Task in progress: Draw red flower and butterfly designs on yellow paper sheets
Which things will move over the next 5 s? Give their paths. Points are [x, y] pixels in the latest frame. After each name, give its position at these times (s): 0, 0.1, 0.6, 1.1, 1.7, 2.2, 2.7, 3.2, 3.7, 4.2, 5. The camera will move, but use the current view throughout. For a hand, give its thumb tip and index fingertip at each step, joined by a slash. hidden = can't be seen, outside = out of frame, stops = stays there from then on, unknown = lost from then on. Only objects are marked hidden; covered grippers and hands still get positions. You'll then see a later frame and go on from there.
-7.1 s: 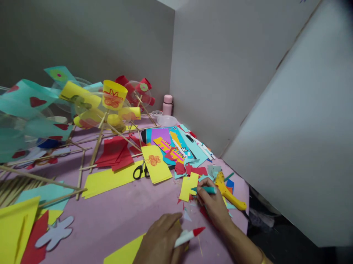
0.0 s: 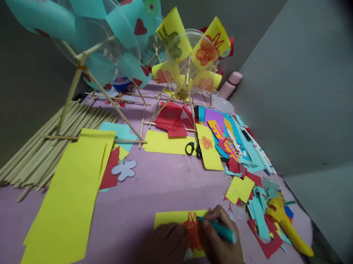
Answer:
white marker with red tip: [189, 254] [188, 254] [197, 257] stops
left hand: [189, 253]/[188, 241] [190, 255]/[189, 241] [202, 259]/[196, 244] [200, 257]/[196, 242] [197, 252]/[195, 244] [198, 256]/[195, 244] [196, 253]/[194, 245] [199, 256]/[196, 242] [197, 253]/[195, 244] [195, 249]/[195, 242] unknown

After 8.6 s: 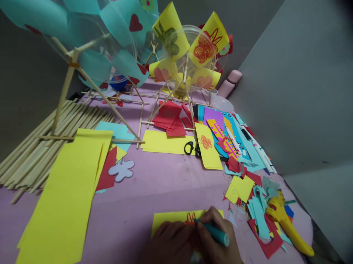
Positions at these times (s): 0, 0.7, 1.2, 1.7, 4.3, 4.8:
left hand: [195, 254]/[193, 245] [197, 255]/[192, 246] [201, 259]/[196, 243] [200, 262]/[194, 245] unknown

